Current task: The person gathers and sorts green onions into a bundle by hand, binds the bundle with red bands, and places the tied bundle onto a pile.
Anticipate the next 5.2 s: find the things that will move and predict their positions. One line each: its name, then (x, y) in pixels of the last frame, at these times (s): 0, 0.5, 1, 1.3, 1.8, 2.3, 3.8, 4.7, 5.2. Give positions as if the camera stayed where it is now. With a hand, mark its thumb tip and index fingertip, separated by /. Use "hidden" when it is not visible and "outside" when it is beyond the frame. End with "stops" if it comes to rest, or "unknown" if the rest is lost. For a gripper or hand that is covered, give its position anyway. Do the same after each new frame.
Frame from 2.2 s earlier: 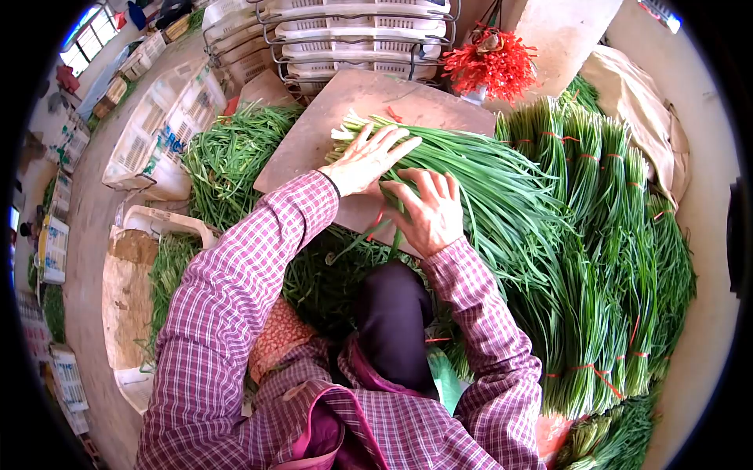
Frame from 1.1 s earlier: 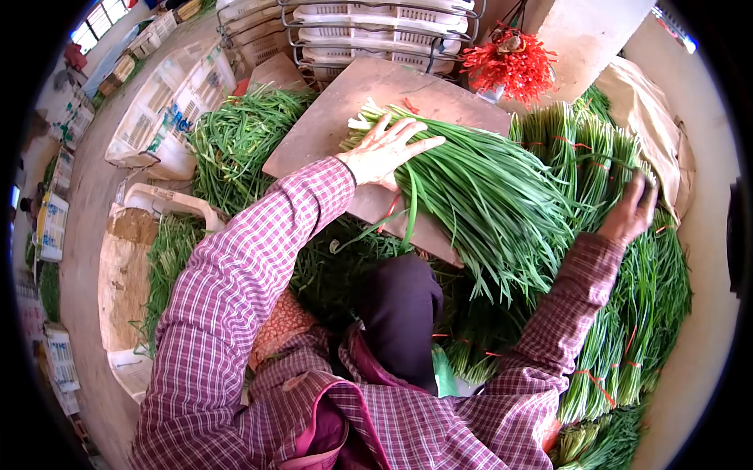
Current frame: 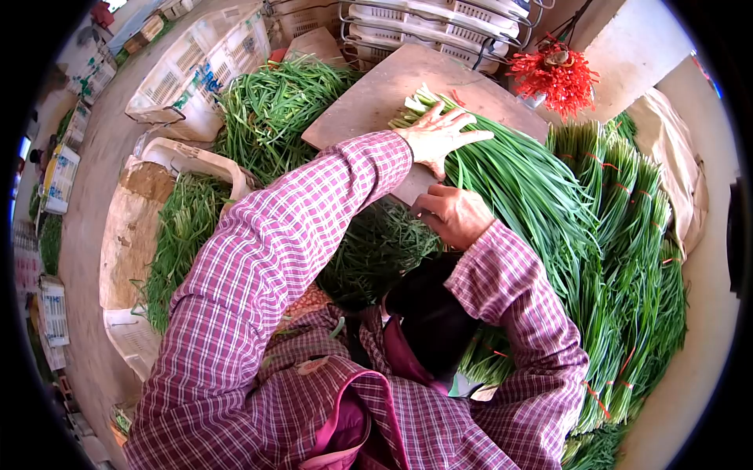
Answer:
bundle of green onions: (504, 174) (506, 171) (527, 169) (530, 168) (522, 166) (528, 171) (513, 185) (510, 205) (508, 222)
red band: hidden hidden (469, 146) (467, 153) (477, 107) (480, 108) hidden (480, 159) (471, 207)
left hand: (438, 175)/(493, 133) (439, 165)/(491, 130) (456, 183)/(474, 144) (458, 176)/(487, 128) (457, 162)/(487, 127) (473, 162)/(481, 121) (483, 129)/(473, 122) (475, 162)/(469, 160) (471, 189)/(472, 187)
right hand: (418, 225)/(415, 212) (446, 185)/(446, 177) (467, 134)/(468, 131) (491, 149)/(493, 138) (467, 154)/(474, 152) (480, 139)/(487, 137) unknown

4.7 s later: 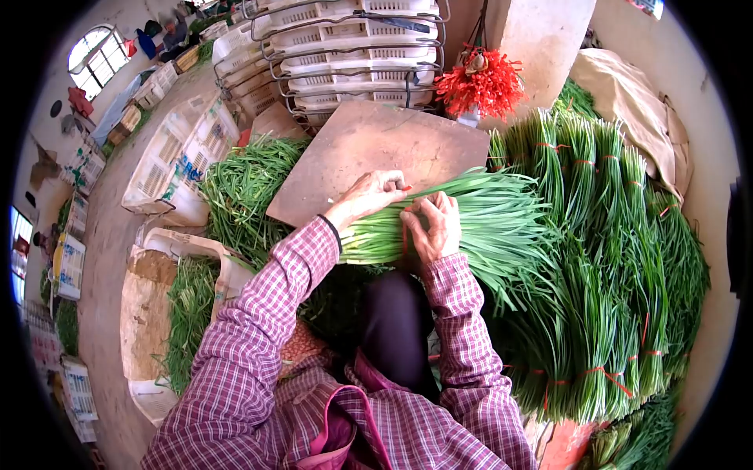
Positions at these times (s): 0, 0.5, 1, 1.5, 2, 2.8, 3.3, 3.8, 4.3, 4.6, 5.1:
bundle of green onions: (445, 223) (447, 239) (446, 239) (445, 240) (444, 239) (449, 232) (436, 226) (436, 216) (432, 214) stops
red band: (406, 192) (410, 237) (409, 239) (408, 239) (410, 228) (413, 230) (400, 210) (412, 186) (423, 163) (417, 160) (404, 202)
left hand: (403, 196)/(400, 196) (403, 221)/(405, 219) (399, 222)/(404, 223) (400, 222)/(404, 221) (401, 252)/(404, 226) (388, 264)/(404, 198) (379, 211)/(380, 163) (407, 179)/(403, 179) (404, 192)/(400, 193) (394, 179)/(391, 176) (335, 233)/(347, 231)
right hand: (406, 216)/(414, 211) (407, 232)/(423, 230) (405, 231)/(420, 230) (404, 233)/(419, 228) (407, 236)/(421, 233) (418, 203)/(423, 204) (405, 168)/(406, 168) (414, 163)/(414, 162) (415, 165)/(426, 166) (408, 164)/(407, 165) (408, 156)/(402, 158)

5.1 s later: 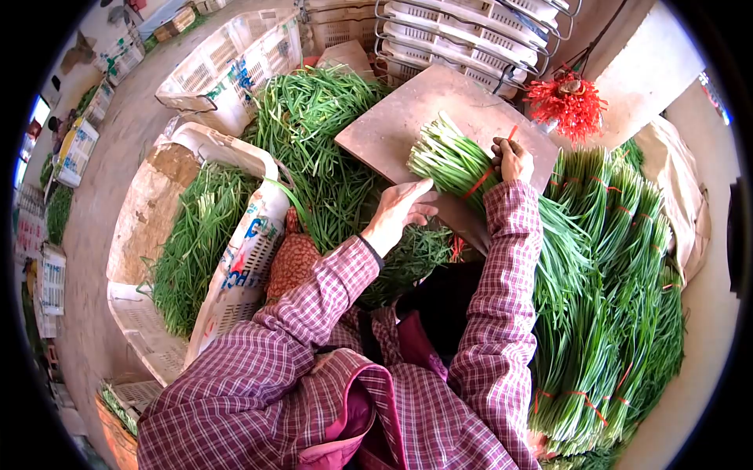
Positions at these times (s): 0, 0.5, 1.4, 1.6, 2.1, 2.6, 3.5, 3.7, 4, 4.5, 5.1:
bundle of green onions: (504, 197) (498, 195) (499, 194) (499, 195) (500, 193) (501, 194) (504, 195) (504, 195) (502, 196) (501, 194) (496, 176)
red band: (482, 180) (481, 181) (480, 183) (480, 183) (480, 183) (479, 183) (479, 184) (478, 184) (479, 182) (466, 173) (500, 180)
left hand: (426, 183)/(430, 186) (394, 167)/(404, 174) (433, 150)/(410, 141) (414, 141)/(408, 144) (431, 150)/(421, 143) (429, 155)/(419, 145) (405, 142)/(405, 134) (431, 135)/(416, 126) (447, 150)/(449, 138) (429, 148)/(429, 140) (454, 190)/(485, 230)
right hand: (503, 140)/(494, 140) (501, 140)/(493, 139) (500, 140)/(491, 139) (500, 140)/(492, 138) (500, 141)/(492, 139) (500, 141)/(492, 140) (501, 141)/(491, 141) (499, 141)/(490, 140) (499, 140)/(490, 140) (493, 139)/(483, 139) (538, 135)/(516, 131)

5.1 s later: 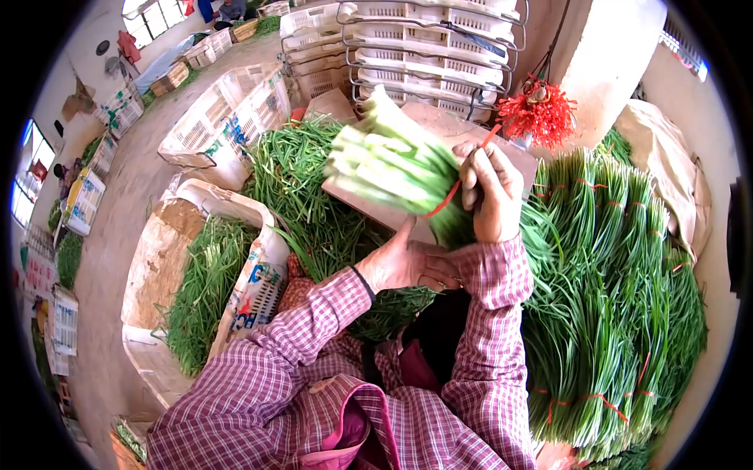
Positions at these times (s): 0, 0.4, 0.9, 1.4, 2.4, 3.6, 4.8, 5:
bundle of green onions: (453, 197) (387, 170) (439, 117) (462, 105) (494, 202) (502, 211) (498, 219) (500, 218)
red band: (448, 200) (395, 264) (441, 190) (451, 166) (483, 200) (466, 209) stops
left hand: (422, 218)/(460, 250) (385, 155)/(390, 142) (420, 154)/(392, 89) (468, 149)/(467, 115) (463, 235)/(464, 163) (437, 229)/(448, 187) (449, 237)/(454, 183) (447, 237)/(452, 188)
right hand: (476, 151)/(457, 152) (427, 227)/(407, 236) (477, 177)/(466, 178) (496, 146)/(483, 147) (490, 197)/(479, 195) (466, 164)/(457, 168) (496, 208)/(500, 206) (500, 220)/(504, 214)

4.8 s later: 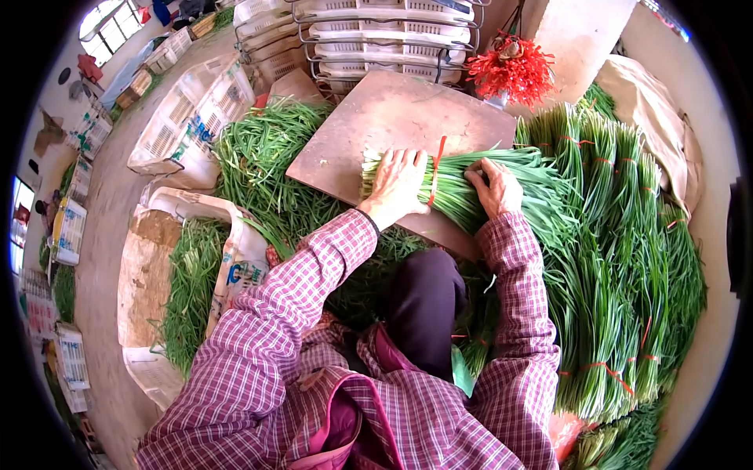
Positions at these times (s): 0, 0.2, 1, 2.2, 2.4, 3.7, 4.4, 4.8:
bundle of green onions: (476, 186) (478, 186) (469, 189) (466, 189) (465, 192) (476, 199) (319, 192) (302, 208)
red band: (435, 179) (434, 179) (433, 184) (441, 168) (440, 169) (432, 199) (310, 283) (306, 289)
left hand: (424, 211)/(423, 151) (422, 210)/(421, 157) (423, 215)/(423, 146) (428, 211)/(423, 171) (428, 215)/(426, 172) (430, 208)/(431, 173) (305, 275)/(314, 231) (305, 275)/(308, 237)
right hand: (472, 175)/(477, 172) (478, 188)/(482, 181) (443, 167)/(446, 153) (445, 145)/(438, 147) (447, 143)/(441, 146) (442, 248)/(437, 242) (321, 252)/(333, 223) (381, 259)/(390, 250)

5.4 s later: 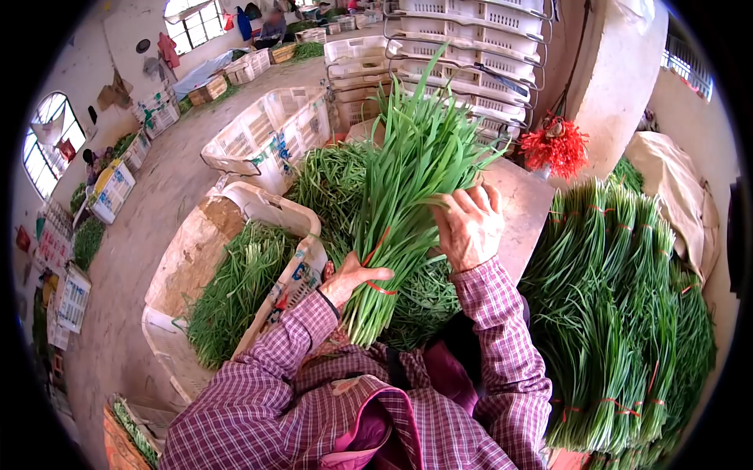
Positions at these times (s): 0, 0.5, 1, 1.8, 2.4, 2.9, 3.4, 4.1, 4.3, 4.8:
bundle of green onions: (404, 211) (412, 211) (408, 214) (402, 219) (377, 213) (379, 218) (379, 221) (395, 221) (384, 227) (369, 210)
left hand: (389, 275)/(389, 248) (395, 276)/(388, 242) (391, 278)/(380, 239) (375, 279)/(370, 245) (357, 257)/(367, 240) (368, 257)/(374, 242) (376, 265)/(379, 240) (380, 256)/(381, 240) (368, 250)/(373, 242) (368, 232)/(369, 216)
right hand: (435, 206)/(439, 201) (471, 177)/(487, 164) (460, 188)/(468, 182) (574, 215)/(539, 220) (471, 257)/(474, 247) (423, 243)/(418, 237) (384, 225)/(392, 228) (418, 221)/(449, 200) (438, 224)/(463, 208) (443, 264)/(468, 250)

